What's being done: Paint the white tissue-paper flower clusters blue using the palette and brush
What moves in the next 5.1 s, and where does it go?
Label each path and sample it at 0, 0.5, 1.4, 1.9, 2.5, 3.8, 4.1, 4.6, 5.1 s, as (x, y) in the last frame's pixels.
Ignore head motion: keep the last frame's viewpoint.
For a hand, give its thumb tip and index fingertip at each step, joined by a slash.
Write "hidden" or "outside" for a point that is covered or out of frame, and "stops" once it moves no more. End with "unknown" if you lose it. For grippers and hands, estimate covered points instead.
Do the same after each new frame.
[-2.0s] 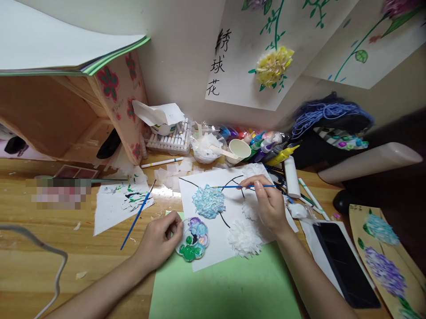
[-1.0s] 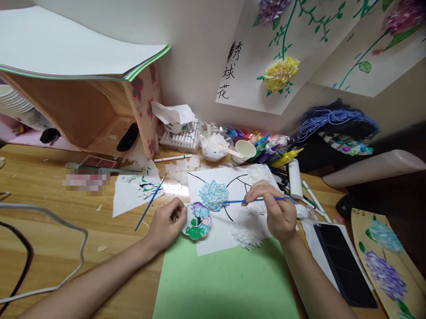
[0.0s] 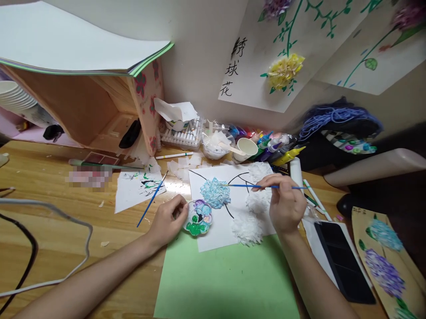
blue paintbrush: (263, 187) (251, 176) (252, 177) (252, 177) (252, 177) (230, 169) (215, 161) (211, 162) (210, 162)
right hand: (280, 181)/(260, 186) (265, 169)/(253, 175) (268, 171)/(253, 175) (266, 172)/(251, 176) (265, 172)/(250, 176) (237, 163)/(228, 174) (213, 152)/(216, 166) (207, 151)/(215, 166) (205, 152)/(214, 166)

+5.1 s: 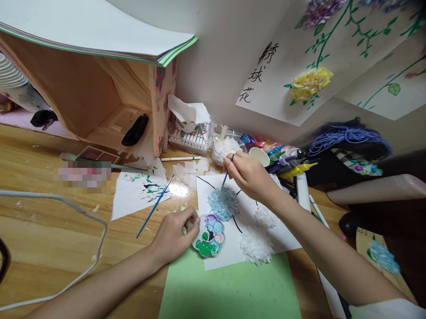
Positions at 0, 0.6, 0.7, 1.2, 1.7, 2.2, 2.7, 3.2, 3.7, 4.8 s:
blue paintbrush: (228, 172) (229, 171) (228, 171) (230, 171) (249, 212) (238, 209) (243, 208) (242, 206) (239, 212) (271, 188)
flower-shaped paint palette: (208, 237) (208, 236) (208, 236) (208, 236) (205, 225) stops
left hand: (199, 219)/(196, 227) (199, 219)/(196, 227) (199, 219)/(196, 227) (198, 219)/(196, 227) (191, 212)/(188, 221) stops
right hand: (224, 160)/(231, 177) (227, 159)/(231, 175) (225, 160)/(230, 176) (227, 159)/(230, 174) (262, 208)/(244, 218) (246, 200)/(235, 215) (255, 194)/(243, 212) (256, 197)/(240, 211) (246, 209)/(234, 219) (286, 181)/(259, 192)

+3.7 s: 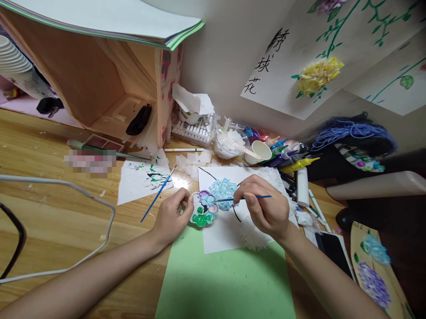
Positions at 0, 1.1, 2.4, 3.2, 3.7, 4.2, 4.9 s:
blue paintbrush: (240, 198) (272, 177) (253, 169) (251, 171) (249, 177) (278, 190) (286, 242)
flower-shaped paint palette: (203, 209) (203, 210) (206, 219) (206, 219) (206, 219) (205, 217) (188, 187)
left hand: (192, 198)/(189, 206) (193, 198)/(190, 207) (195, 206)/(192, 213) (195, 205)/(192, 213) (196, 205)/(192, 213) (197, 204)/(193, 210) (175, 186)/(174, 191)
right hand: (247, 195)/(235, 205) (287, 170)/(260, 181) (262, 159)/(248, 170) (262, 161)/(247, 173) (263, 168)/(248, 178) (300, 198)/(282, 194) (301, 258)/(285, 244)

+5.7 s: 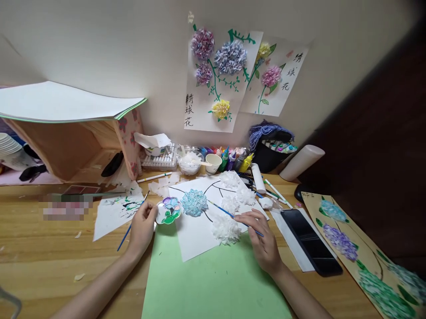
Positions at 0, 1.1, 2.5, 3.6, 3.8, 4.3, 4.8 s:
blue paintbrush: (233, 216) (235, 217) (210, 221) (232, 196) (229, 196) (228, 195) (230, 192)
flower-shaped paint palette: (168, 211) (172, 214) (177, 222) (181, 225) stops
left hand: (159, 206)/(156, 213) (163, 208)/(160, 214) (168, 212)/(167, 218) (172, 214)/(169, 222) stops
right hand: (246, 227)/(234, 220) (245, 226)/(233, 219) (216, 224)/(205, 224) (245, 188)/(233, 196) (240, 190)/(229, 197) (240, 189)/(228, 196) (242, 188)/(229, 193)

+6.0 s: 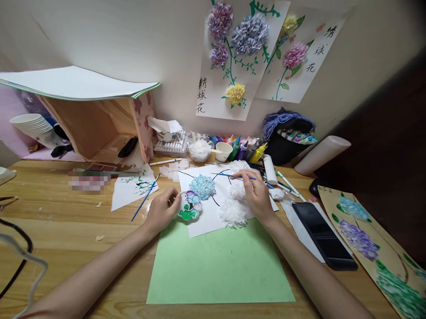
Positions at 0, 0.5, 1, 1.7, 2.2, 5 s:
blue paintbrush: (236, 176) (229, 179) (198, 191) (129, 207) (127, 206) (131, 205)
flower-shaped paint palette: (189, 206) (191, 210) (165, 192) (126, 193) (124, 193) (121, 193)
white sheet with tissue-paper flowers: (220, 196) (220, 196) (220, 196) (220, 196) (220, 196) (209, 199)
black smartphone: (323, 234) (323, 234) (323, 234) (323, 234) (323, 234) (323, 224)
left hand: (181, 194)/(178, 202) (183, 199)/(179, 206) (149, 186)/(148, 193) (106, 190)/(109, 192) (102, 190)/(107, 187) (172, 197)/(170, 196)
right hand: (243, 175)/(231, 177) (237, 181)/(226, 183) (220, 210)/(206, 208) (134, 228)/(126, 225) (122, 241)/(124, 223) (311, 228)/(327, 220)

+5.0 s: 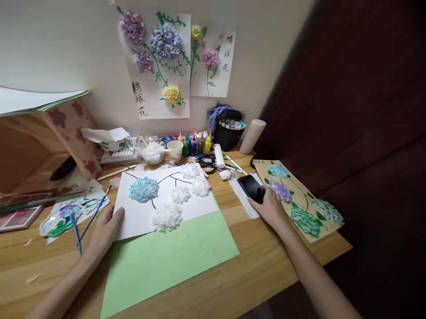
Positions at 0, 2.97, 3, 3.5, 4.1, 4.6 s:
white sheet with tissue-paper flowers: (165, 198) (163, 192) (163, 191) (163, 188) (164, 190) (165, 196)
black smartphone: (254, 191) (246, 198) stops
left hand: (125, 208)/(125, 208) (111, 212)/(114, 208) (111, 211)/(113, 208) (112, 209)/(113, 205) (115, 210)/(118, 204) (116, 209)/(118, 207)
right hand: (250, 197)/(260, 187) (210, 191)/(212, 198) (209, 193)/(211, 201) (204, 201)/(208, 207) (204, 202)/(207, 201) (204, 203)/(203, 201)

